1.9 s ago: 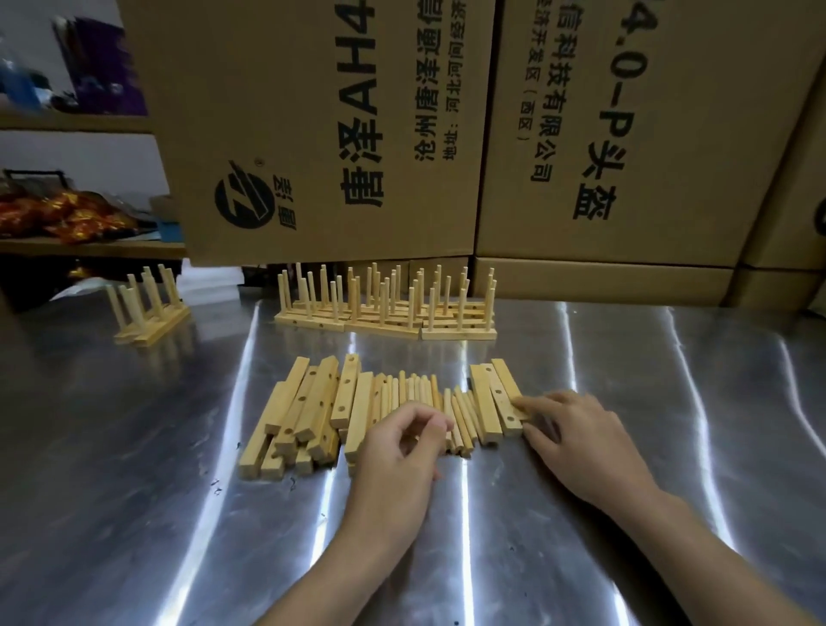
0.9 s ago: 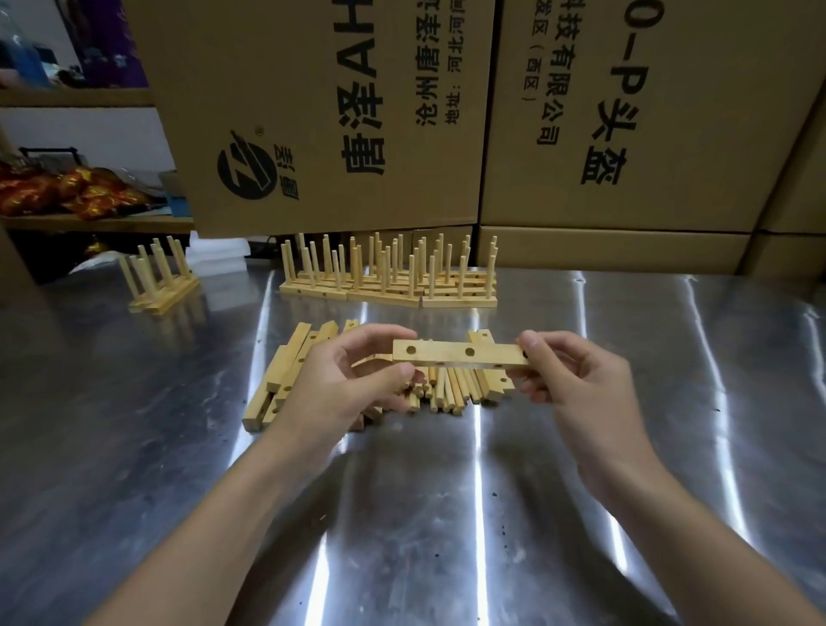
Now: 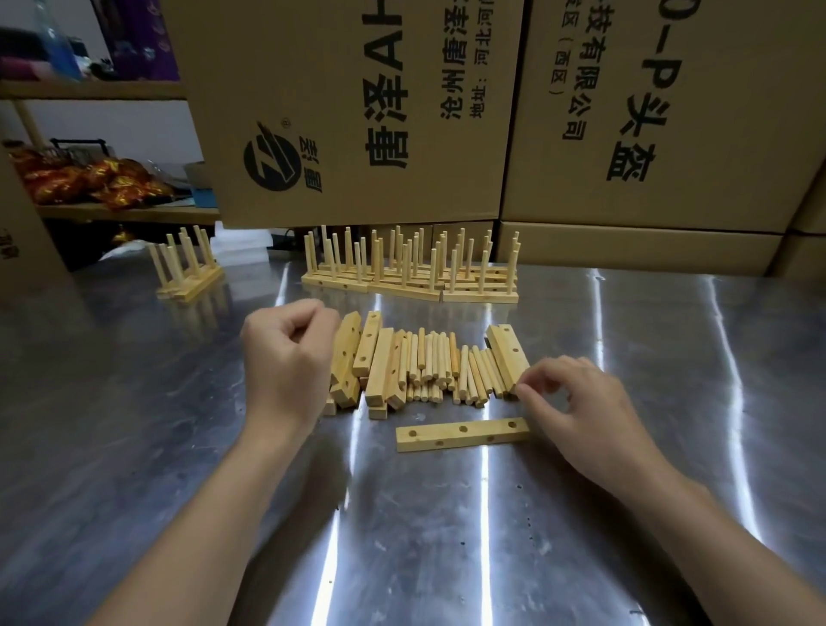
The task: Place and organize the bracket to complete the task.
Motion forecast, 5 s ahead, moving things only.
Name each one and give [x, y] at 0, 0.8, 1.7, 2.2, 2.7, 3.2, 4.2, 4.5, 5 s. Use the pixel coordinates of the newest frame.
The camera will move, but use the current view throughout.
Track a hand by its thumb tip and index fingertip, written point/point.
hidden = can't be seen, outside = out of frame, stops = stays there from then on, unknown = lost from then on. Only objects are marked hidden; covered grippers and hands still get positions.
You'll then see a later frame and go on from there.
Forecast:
wooden base bar with three holes: [463, 434] [463, 434] [463, 434] [463, 434] [463, 434] [414, 410] [415, 406] [409, 405] [400, 398]
round wooden dowel: hidden hidden [415, 317] [464, 350] [494, 349] [493, 339] [481, 343] [476, 345] [473, 354]
left hand: [334, 321]/[327, 361] [432, 362]/[424, 337] [393, 319]/[398, 308] [422, 358]/[433, 342] [414, 455]/[399, 435] [400, 339]/[404, 337] [414, 337]/[431, 323] [414, 340]/[430, 321] [415, 332]/[425, 314]
right hand: [520, 388]/[519, 393] [525, 387]/[523, 393] [526, 374]/[522, 376] [509, 366]/[502, 347] [525, 363]/[523, 344] [531, 349]/[526, 337] [523, 354]/[521, 334] [520, 356]/[517, 351] [511, 360]/[511, 391]

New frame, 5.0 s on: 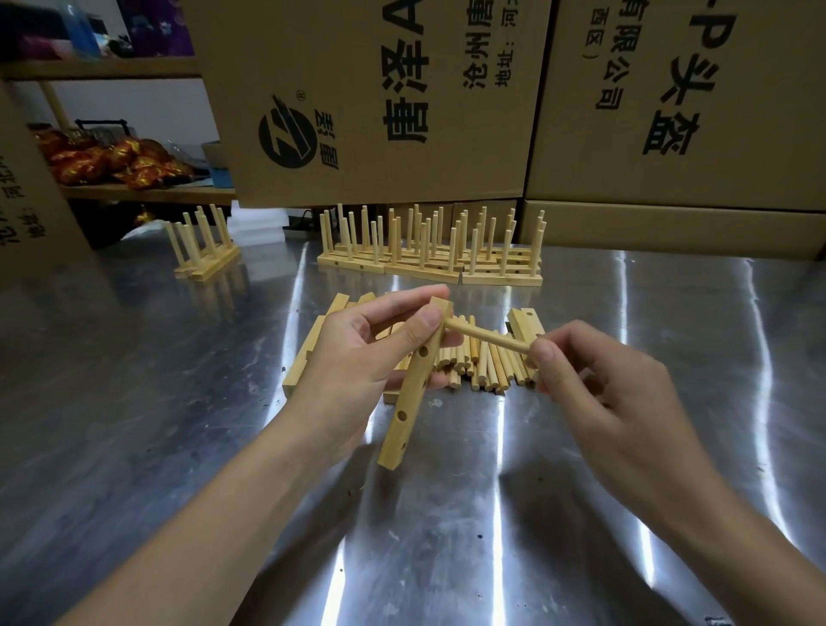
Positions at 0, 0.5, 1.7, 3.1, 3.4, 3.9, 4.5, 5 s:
wooden base bar with three holes: [416, 383] [442, 411] [438, 406] [476, 412] [475, 431] [447, 492] [455, 460] [466, 468]
round wooden dowel: [496, 338] [507, 368] [512, 374] hidden hidden hidden hidden hidden
left hand: [432, 313]/[444, 294] [470, 344]/[477, 328] [468, 354]/[484, 327] [504, 375]/[509, 330] [503, 349]/[521, 327] [559, 323]/[581, 423] [601, 310]/[546, 371] [555, 341]/[502, 377]
right hand: [538, 345]/[537, 378] [509, 365]/[505, 384] [513, 355]/[491, 398] [496, 400]/[505, 411] [483, 408]/[522, 434] [474, 456]/[439, 431] [499, 417]/[489, 419] [480, 441]/[488, 448]

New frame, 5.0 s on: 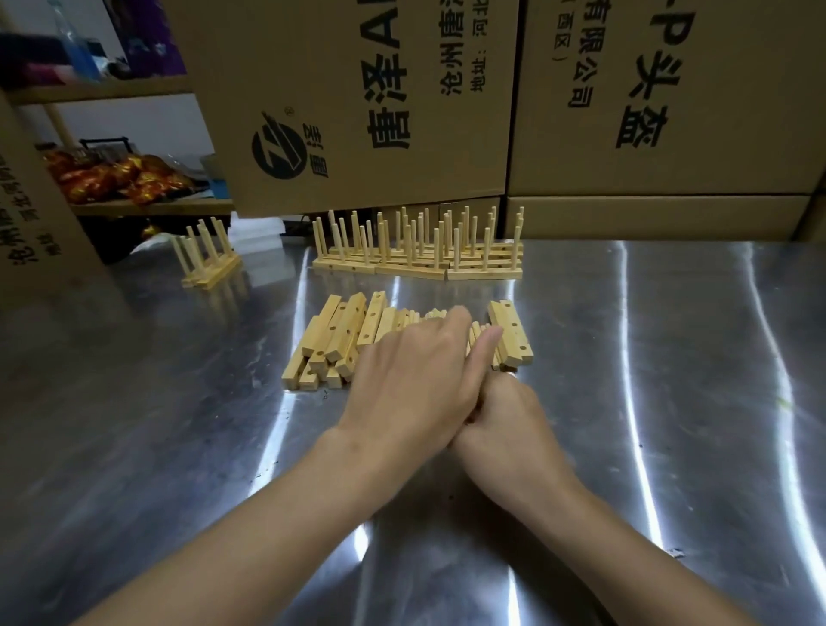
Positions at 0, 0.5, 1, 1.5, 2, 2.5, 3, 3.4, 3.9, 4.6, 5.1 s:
wooden base bar with three holes: [436, 439] [445, 446] [467, 426] [368, 357] [359, 352] [367, 353] [368, 353] [368, 353] [375, 356] stops
round wooden dowel: hidden hidden hidden hidden hidden [487, 344] [487, 344] [490, 352] [485, 333] [459, 333] [457, 344]
left hand: [502, 328]/[460, 361] [517, 273]/[537, 361] [511, 315]/[507, 351] [340, 292]/[381, 328] [337, 292]/[372, 326] [350, 292]/[382, 330] [350, 289]/[381, 328] [351, 289]/[383, 329] [358, 291]/[393, 329] [363, 295]/[410, 323] [362, 297]/[406, 322]
right hand: [448, 417]/[456, 422] [476, 399]/[466, 414] [505, 392]/[508, 407] [513, 348]/[509, 339] [518, 346]/[501, 345] [501, 370]/[495, 346] [506, 370]/[510, 370] [506, 363]/[517, 369] [522, 342]/[524, 347] [510, 342]/[506, 326] [503, 347]/[501, 334]

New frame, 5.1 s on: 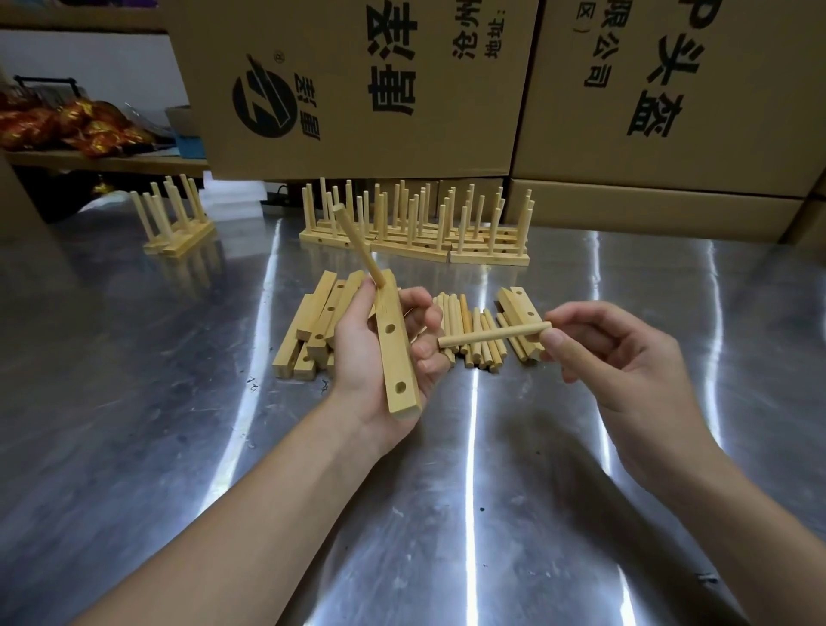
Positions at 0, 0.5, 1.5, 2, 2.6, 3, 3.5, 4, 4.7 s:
wooden base bar with three holes: [394, 339] [419, 348] [447, 369] [451, 375] [443, 363] [365, 327] [371, 332] [373, 334] [385, 338]
round wooden dowel: [360, 245] [461, 261] [515, 316] [528, 330] [520, 315] [374, 233] [381, 239] stops
round wooden dowel: [494, 333] [498, 341] [481, 372] [480, 380] [499, 377] [387, 286] [395, 291] stops
round wooden dowel: hidden hidden hidden hidden hidden [515, 336] [515, 336] [509, 307] [489, 324]
left hand: [378, 272]/[434, 304] [404, 272]/[452, 322] [445, 284]/[469, 340] [465, 291]/[478, 354] [448, 278]/[468, 342] [335, 263]/[380, 292] [343, 265]/[388, 293] [348, 270]/[387, 299] [369, 275]/[396, 307]
right hand: [549, 338]/[547, 323] [521, 351]/[514, 330] [486, 374]/[488, 397] [471, 372]/[467, 411] [510, 337]/[501, 408] [535, 357]/[525, 348] [517, 370]/[521, 347] [555, 322]/[558, 311] [544, 331]/[555, 299]

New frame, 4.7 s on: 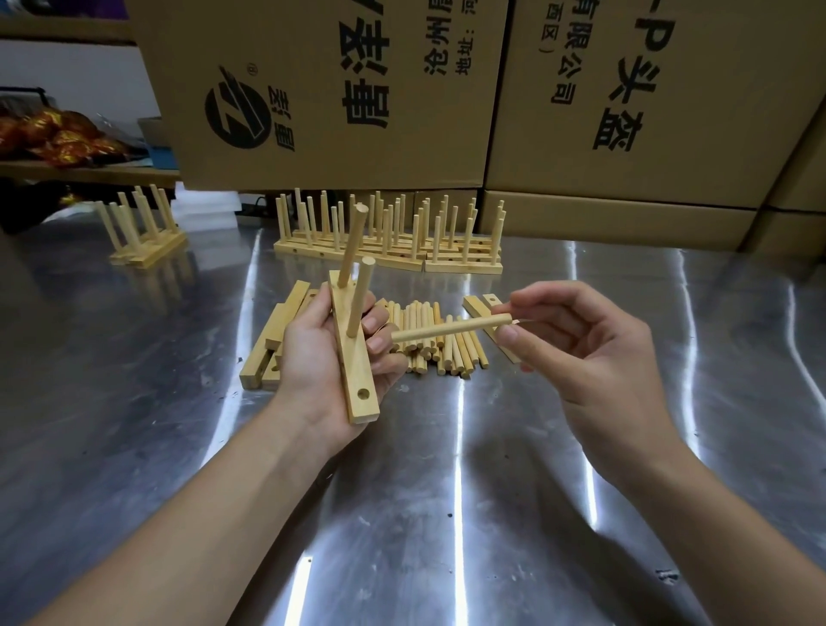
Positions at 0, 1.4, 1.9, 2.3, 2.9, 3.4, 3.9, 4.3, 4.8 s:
wooden base bar with three holes: [354, 345] [347, 352] [357, 359] [367, 366] [379, 368] [390, 361] [446, 384] [361, 353] [321, 336]
round wooden dowel: [352, 245] [389, 270] [387, 273] [404, 283] [446, 304] [443, 294] [496, 333] [400, 276] [349, 251]
round wooden dowel: [360, 298] [395, 330] [398, 326] [413, 337] [438, 375] [449, 353] [491, 395] [413, 339] [356, 326]
round wooden dowel: [452, 328] [418, 388] [418, 389] [423, 360] [417, 435] [425, 419] [417, 415] [410, 411] [397, 408]
left hand: [337, 283]/[363, 313] [343, 276]/[373, 319] [340, 284]/[374, 325] [353, 286]/[389, 329] [374, 274]/[409, 333] [355, 274]/[392, 328] [421, 288]/[439, 349] [343, 267]/[388, 312] [353, 270]/[402, 292]
right hand: [505, 334]/[516, 303] [471, 366]/[463, 362] [466, 346]/[448, 361] [428, 376]/[418, 407] [414, 428]/[439, 452] [419, 437]/[432, 434] [452, 484]/[457, 463] [421, 407]/[433, 413] [462, 441]/[455, 429]

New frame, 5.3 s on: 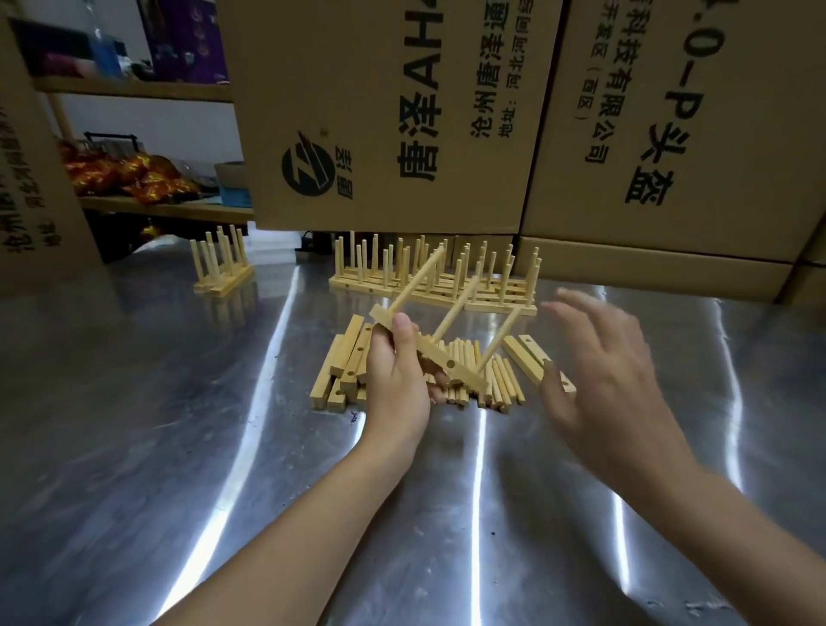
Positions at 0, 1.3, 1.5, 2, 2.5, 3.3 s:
wooden base bar with three holes: [429, 350] [401, 290] [393, 287] [387, 282] [393, 284] [393, 284]
round wooden dowel: [417, 279] [377, 263] [368, 259] [361, 254] [370, 258] [370, 258]
round wooden dowel: [456, 310] [400, 266] [392, 265] [385, 260] [393, 262] [393, 262]
round wooden dowel: [498, 339] [424, 271] [418, 269] [411, 264] [419, 266] [419, 266]
wooden bar with drilled holes: [547, 363] hidden hidden hidden [546, 366] [552, 398]
plain-faced wooden bar: [530, 365] [530, 365] [530, 365] [530, 365] [530, 365] [530, 387]
left hand: [401, 313]/[422, 332] [483, 375]/[495, 379] [476, 378]/[488, 381] [478, 378]/[491, 381] [479, 374]/[492, 378] [479, 378]/[493, 385]
right hand: [543, 366]/[542, 314] [431, 285]/[433, 288] [422, 282]/[426, 286] [422, 283]/[429, 289] [535, 351]/[538, 348] [524, 383]/[543, 376]

